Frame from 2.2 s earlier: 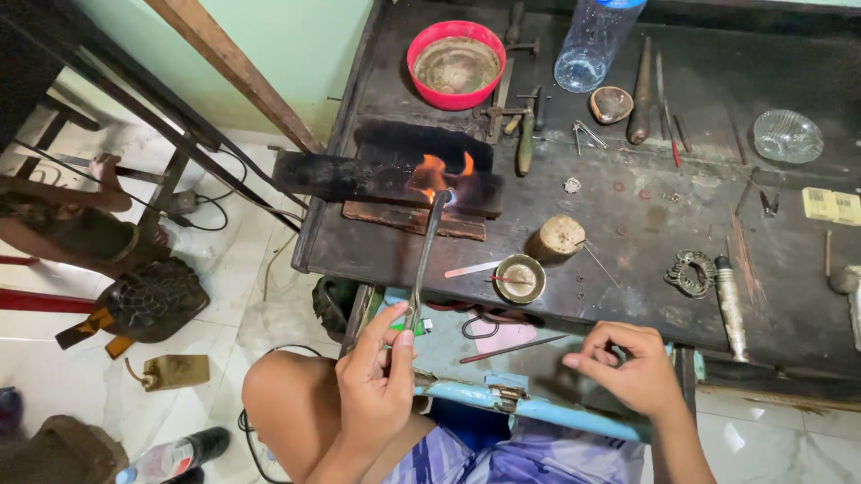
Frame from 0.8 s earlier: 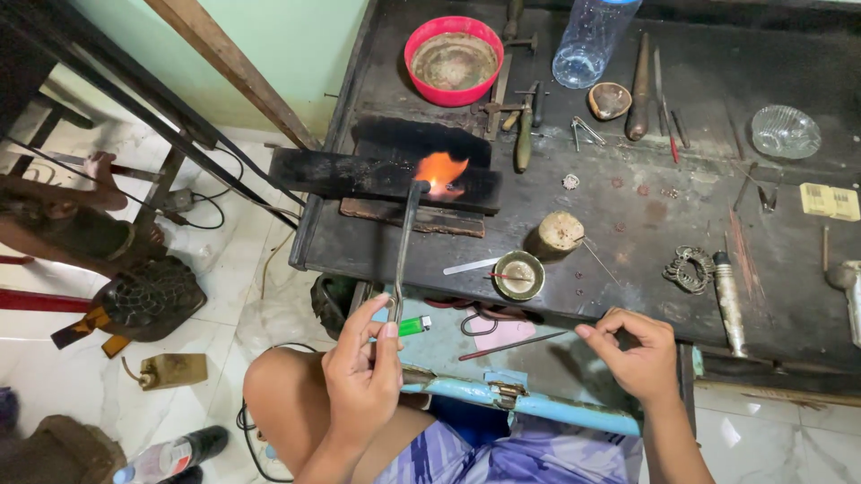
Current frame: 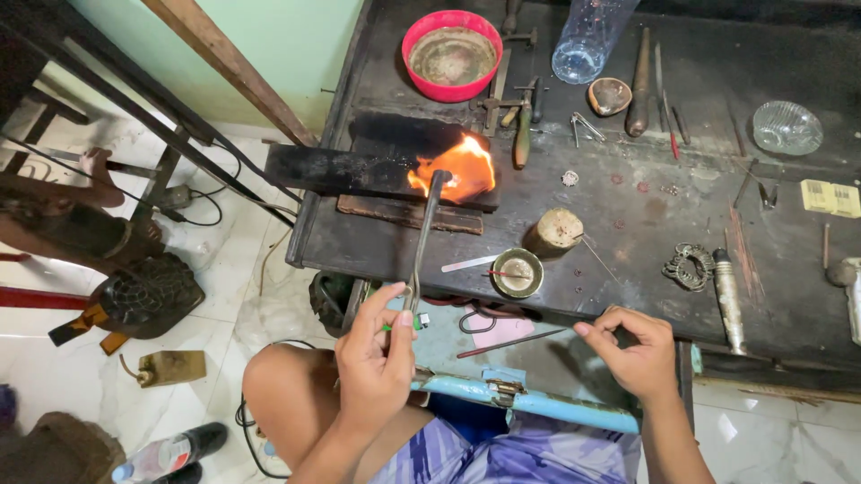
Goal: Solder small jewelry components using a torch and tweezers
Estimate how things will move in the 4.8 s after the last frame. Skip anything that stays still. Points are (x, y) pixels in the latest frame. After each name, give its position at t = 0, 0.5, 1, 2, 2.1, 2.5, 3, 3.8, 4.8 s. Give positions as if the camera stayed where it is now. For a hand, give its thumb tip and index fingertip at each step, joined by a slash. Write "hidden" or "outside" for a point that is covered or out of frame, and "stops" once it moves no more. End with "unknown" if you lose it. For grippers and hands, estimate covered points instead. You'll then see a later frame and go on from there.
metal gas torch with hose: (416, 269) (396, 270) (411, 279) (410, 279) (420, 278) (477, 286) (471, 287) (462, 283) (377, 273)
left hand: (406, 319)/(403, 288) (388, 324)/(381, 295) (402, 339)/(398, 310) (401, 337)/(398, 309) (408, 338)/(405, 312) (453, 344)/(468, 319) (448, 341)/(465, 317) (442, 338)/(459, 310) (371, 314)/(365, 287)

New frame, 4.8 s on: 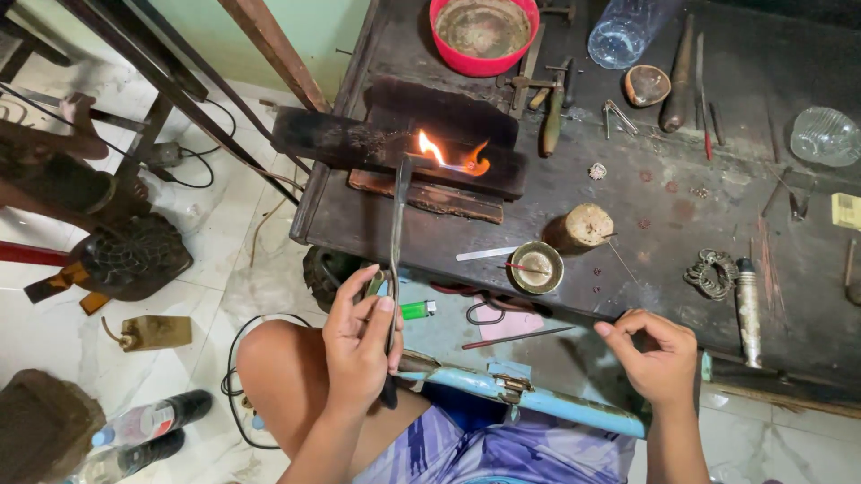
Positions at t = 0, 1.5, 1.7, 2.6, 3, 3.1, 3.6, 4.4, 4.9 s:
metal gas torch with hose: (394, 258) (409, 248) (401, 250) (412, 245) (275, 229) (168, 229) (259, 85) (346, 73) (346, 73)
light blue workbench drawer: (522, 346) (522, 346) (522, 346) (522, 346) (523, 342) (520, 344) (520, 329) (523, 318) (521, 329)
left hand: (385, 302)/(379, 272) (398, 292)/(393, 264) (390, 297)/(384, 271) (400, 289)/(396, 263) (299, 299)/(274, 278) (223, 288)/(181, 266) (239, 110)/(249, 110) (256, 230)/(248, 208) unknown
right hand: (601, 325)/(620, 347) (598, 324)/(617, 346) (598, 324)/(618, 346) (598, 322)/(617, 345) (510, 409)/(545, 385) (500, 417)/(528, 383) (506, 388)/(543, 361) (506, 357)/(549, 356) (505, 365)/(549, 357)

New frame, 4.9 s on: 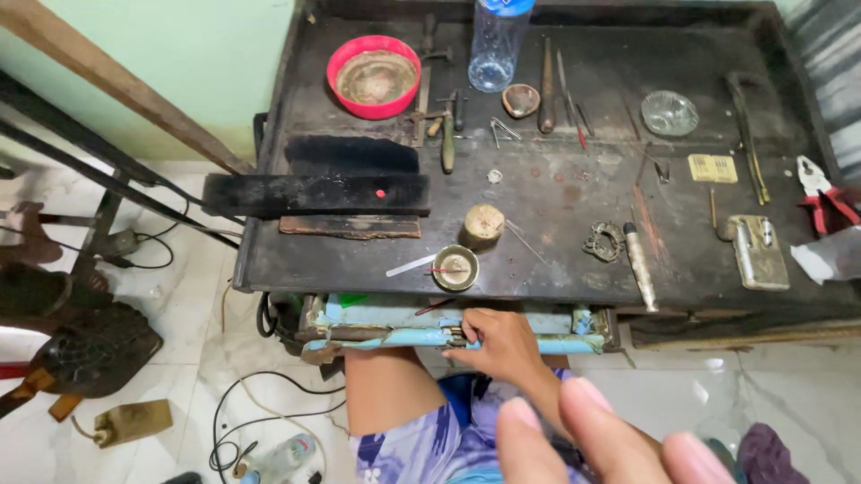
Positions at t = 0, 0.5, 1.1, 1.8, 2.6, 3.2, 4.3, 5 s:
light blue workbench drawer: (457, 323) (459, 321) (457, 323) (469, 370) (460, 359) stops
steel tweezers: (412, 265) (412, 265) (412, 265) (394, 248) (337, 189) (336, 189) (447, 218) (465, 232)
small metal jewelry piece: (381, 194) (381, 194) (381, 194) (381, 194) (381, 194) (379, 189) (490, 218) (503, 233)
right hand: (444, 356)/(479, 340) (451, 358)/(477, 331) (447, 361)/(465, 342) (468, 429)/(465, 434) (468, 337)/(470, 338) (469, 336)/(473, 340) (483, 325)/(485, 326) (485, 324)/(489, 326)

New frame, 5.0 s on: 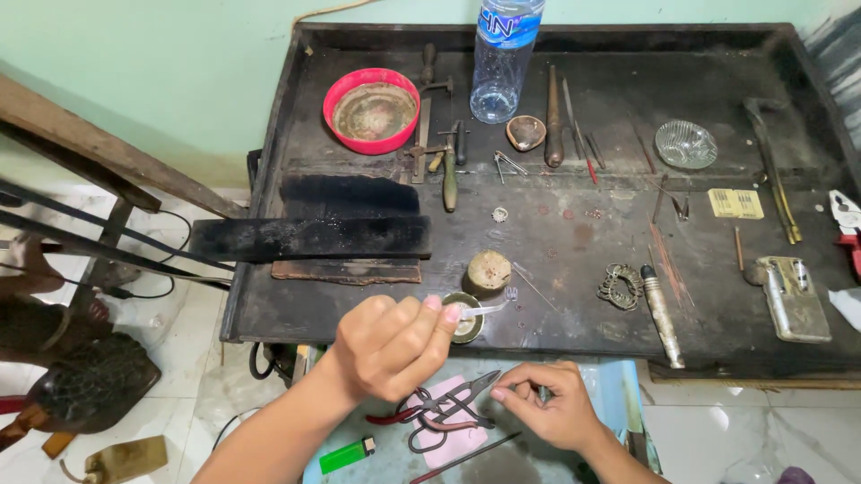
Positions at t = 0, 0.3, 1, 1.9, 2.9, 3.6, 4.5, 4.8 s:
steel tweezers: (468, 312) (467, 316) (457, 314) (408, 282) (361, 314) stops
small metal jewelry piece: (511, 294) (515, 299) (494, 307) (439, 268) hidden hidden (523, 335) (521, 345)
red-handled pliers: (420, 410) (420, 410) (420, 410) (420, 410) (420, 410) (413, 394) (453, 382) (451, 384)
thin metal wire: (534, 288) (534, 288) (534, 288) (534, 288) (585, 279) (557, 283) (566, 359) (563, 368)
left hand: (457, 315)/(449, 318) (463, 316)/(453, 324) (438, 319)/(455, 320) (401, 284)/(409, 285) (358, 317)/(363, 302) (481, 443)/(468, 426) (505, 363)/(513, 325) (505, 370)/(512, 335)
right hand: (493, 391)/(498, 393) (493, 391)/(498, 393) (556, 340)/(553, 350) (551, 319)/(546, 309) (599, 302)/(588, 295) (542, 282)/(553, 283) (536, 347)/(552, 350) (531, 357)/(550, 361)

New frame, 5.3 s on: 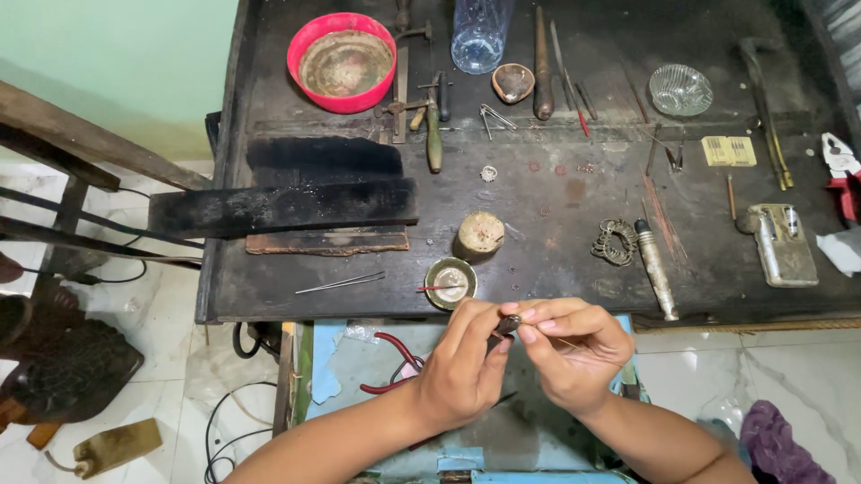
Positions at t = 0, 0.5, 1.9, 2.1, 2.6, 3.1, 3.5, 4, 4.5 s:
small metal jewelry piece: (513, 319) (501, 343) (493, 390) (494, 394) (509, 329) (502, 321) (500, 329) (497, 322) (494, 321)
red-handled pliers: (451, 355) (445, 359) (452, 375) (453, 376) (486, 340) (486, 335) (484, 343) (485, 335) (483, 335)
thin metal wire: (560, 342) (543, 357) (552, 388) (556, 391) (552, 337) (542, 327) (540, 335) (540, 329) (535, 327)
left hand: (503, 341)/(509, 305) (505, 354)/(494, 341) (498, 382)/(486, 382) (503, 380)/(483, 382) (507, 342)/(516, 333) (506, 344)/(515, 325) (505, 349)/(514, 331) (503, 345)/(509, 334) (502, 342)/(507, 331)
right hand: (524, 329)/(545, 333) (512, 350)/(510, 337) (492, 400)/(509, 391) (496, 403)/(510, 396) (518, 338)/(524, 340) (513, 327)/(519, 323) (513, 336)/(518, 325) (508, 332)/(511, 326) (507, 329)/(510, 325)

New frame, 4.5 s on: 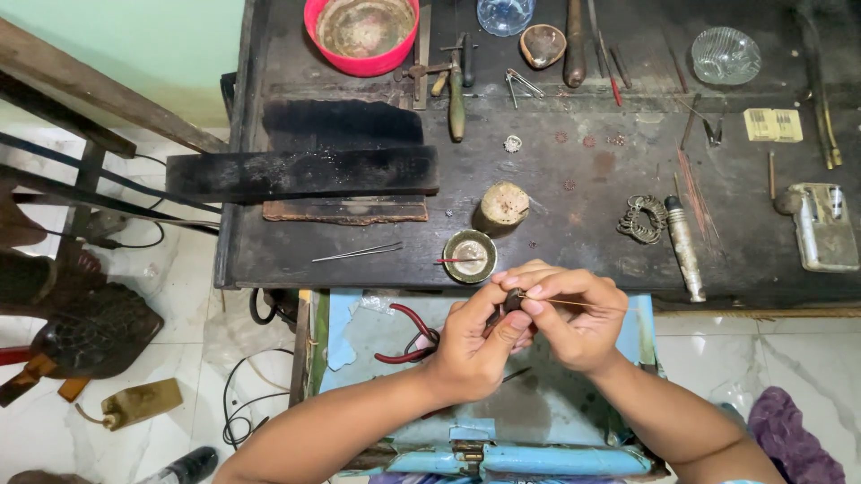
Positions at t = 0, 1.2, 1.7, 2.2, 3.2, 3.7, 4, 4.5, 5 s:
small metal jewelry piece: (518, 294) hidden hidden hidden hidden (523, 262) (540, 278) stops
red-handled pliers: (507, 308) (488, 396) stops
thin metal wire: (562, 301) (517, 285) (503, 286) (514, 299) (502, 259) (511, 259) (516, 289) (516, 285) (523, 284)
left hand: (525, 316)/(530, 305) (487, 308)/(505, 288) (459, 300)/(481, 287) (484, 314)/(498, 305) (470, 260)/(482, 263) (482, 258)/(495, 262) (489, 278)/(503, 285) (487, 278)/(504, 287) (485, 289)/(510, 283)
right hand: (531, 303)/(535, 299) (527, 291)/(528, 259) (533, 287)/(545, 272) (529, 305)/(540, 295) (582, 234)/(583, 228) (532, 265)/(527, 259) (542, 279)/(537, 273) (548, 284)/(549, 273) (539, 285)/(545, 272)

